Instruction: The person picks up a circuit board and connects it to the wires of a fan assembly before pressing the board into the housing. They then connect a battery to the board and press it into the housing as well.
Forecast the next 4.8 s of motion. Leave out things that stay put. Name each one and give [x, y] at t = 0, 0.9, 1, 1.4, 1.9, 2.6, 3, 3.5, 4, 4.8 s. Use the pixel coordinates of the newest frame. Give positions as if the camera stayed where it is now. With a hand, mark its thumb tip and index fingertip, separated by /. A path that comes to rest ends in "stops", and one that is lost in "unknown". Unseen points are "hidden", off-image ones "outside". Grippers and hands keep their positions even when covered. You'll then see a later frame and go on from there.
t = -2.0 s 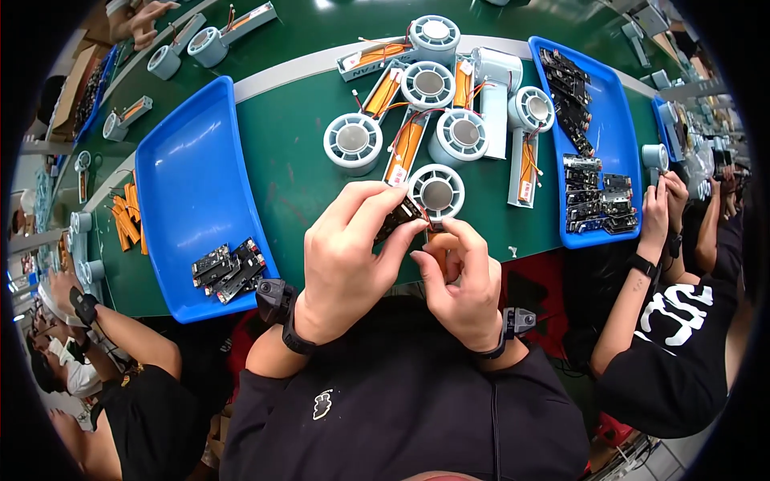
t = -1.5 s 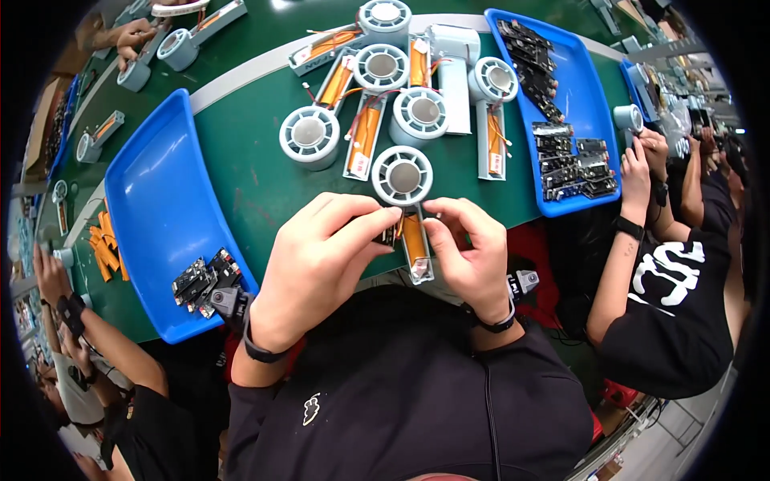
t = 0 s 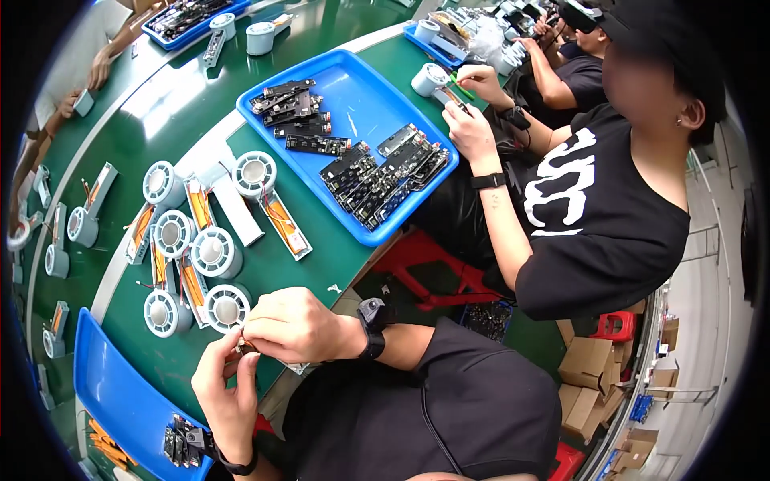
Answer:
light blue fan assembly: [227, 310] [227, 310] [227, 310] [227, 310] [227, 310] [227, 310] [227, 310] [281, 355] [265, 326] [270, 326]
black circuit board: [243, 345] [246, 351] [244, 364] [255, 344] [255, 348] [261, 352] [252, 349] [293, 322] [287, 311] [283, 307]
left hand: [253, 357]/[236, 330] [263, 357]/[246, 332] [263, 367]/[245, 342] [268, 355]/[250, 327] [270, 351]/[250, 329] [273, 359]/[261, 338] [265, 358]/[247, 336] [267, 332]/[266, 306] [273, 332]/[272, 326] [265, 326]/[266, 323]
right hand: [251, 339]/[250, 335] [259, 338]/[251, 329] [267, 345]/[257, 337] [265, 329]/[256, 324] [265, 329]/[259, 329] [261, 337]/[278, 329] [284, 342]/[299, 323] [298, 335]/[297, 325] [303, 311]/[301, 298] [296, 318]/[283, 301]

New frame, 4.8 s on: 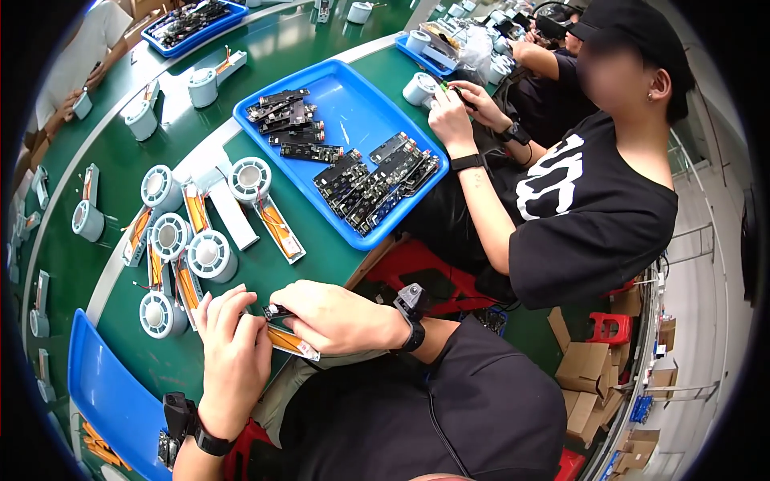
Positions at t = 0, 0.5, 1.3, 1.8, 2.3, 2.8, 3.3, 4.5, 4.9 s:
light blue fan assembly: [265, 329] [263, 330] [251, 326] [248, 323] [242, 326] [241, 327] [241, 328] [247, 332] [254, 327]
black circuit board: [278, 311] [285, 321] [282, 327] [273, 311] [260, 322] [260, 321] [266, 324] [281, 326] [293, 318]
left hand: [260, 330]/[260, 327] [257, 344]/[258, 332] [250, 349]/[252, 335] [249, 344]/[248, 331] [246, 344]/[244, 336] [247, 344]/[245, 338] [249, 347]/[245, 343] [247, 353]/[244, 347] [253, 356]/[248, 346]
right hand: [290, 323]/[277, 306] [288, 334]/[278, 314] [286, 341]/[276, 316] [283, 326]/[270, 306] [270, 337]/[257, 317] [269, 339]/[256, 314] [280, 335]/[260, 316] [286, 327]/[261, 318] [293, 320]/[265, 313]

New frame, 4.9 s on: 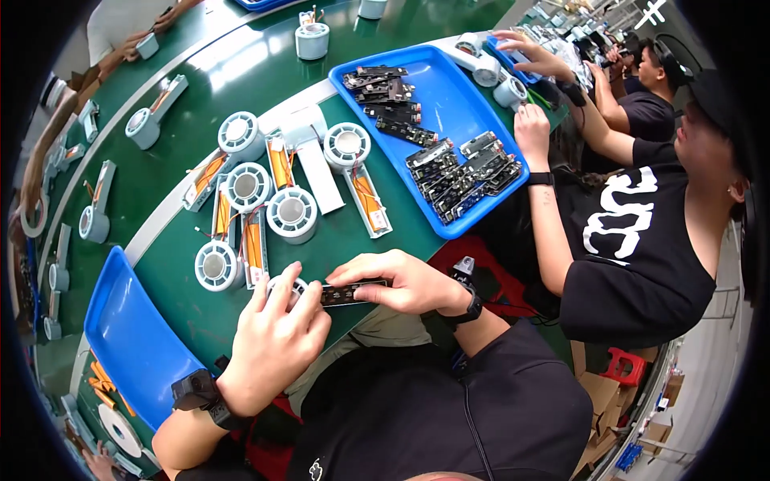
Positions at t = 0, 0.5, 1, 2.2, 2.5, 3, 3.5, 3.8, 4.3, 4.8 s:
light blue fan assembly: [310, 295] [324, 300] [263, 150] [268, 68] stops
black circuit board: [349, 292] [349, 292] [300, 135] [298, 46] stops
light blue fan assembly: [97, 210] [97, 210] [97, 210] [170, 205] [178, 234] stops
light blue fan assembly: [152, 117] [152, 117] [152, 117] [152, 117] [152, 117] [247, 44] [261, 34] [269, 25] [239, 2] outside
left hand: [310, 324]/[307, 314] [316, 327]/[324, 309] [249, 182]/[257, 168] [175, 224]/[162, 209] [190, 234]/[169, 227] [241, 54]/[232, 38] [251, 55]/[248, 37] [258, 41]/[258, 25] [241, 8]/[230, 0] [278, 1]/outside
right hand: [358, 295]/[331, 284] [358, 300]/[335, 285] [414, 256]/[348, 279] [369, 287]/[349, 286] [367, 287]/[349, 286] [362, 279]/[346, 278] [345, 279]/[343, 284] [349, 274]/[348, 282] [348, 277]/[348, 286] [344, 274]/[342, 284]

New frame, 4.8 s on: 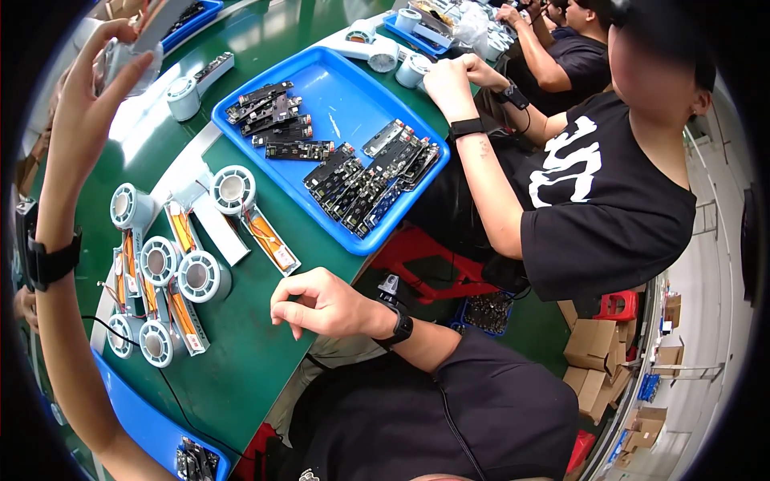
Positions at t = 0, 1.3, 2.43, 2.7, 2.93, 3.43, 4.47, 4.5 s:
light blue fan assembly: [136, 54] [250, 360] [236, 338] stops
light blue fan assembly: hidden [48, 314] [70, 238] [82, 259] [94, 316] [98, 338] [99, 350] [99, 350]
light blue fan assembly: hidden [62, 223] [85, 225] [94, 246] [105, 301] [128, 360] stops
left hand: [139, 57]/[132, 26] [245, 354]/[253, 338] [91, 254]/[69, 240] [104, 278]/[81, 257] [120, 344]/[93, 316] [138, 363]/[111, 333] [218, 460]/[200, 447] [240, 467]/[220, 451]
right hand: [276, 312]/[278, 321] [295, 317]/[311, 318] [295, 303]/[311, 312] [294, 304]/[308, 314] [295, 307]/[310, 315] [296, 305]/[311, 314] stops

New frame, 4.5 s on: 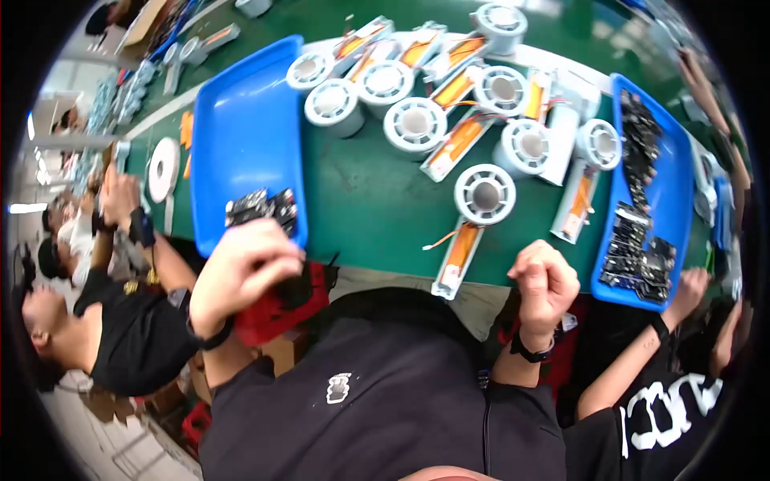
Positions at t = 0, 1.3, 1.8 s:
black circuit board: hidden [232, 190] [181, 210]
left hand: [295, 279]/[297, 249] [233, 177]/[223, 169] [175, 211]/[178, 182]
right hand: [531, 259]/[520, 272] [510, 242]/[502, 258] [524, 234]/[516, 251]

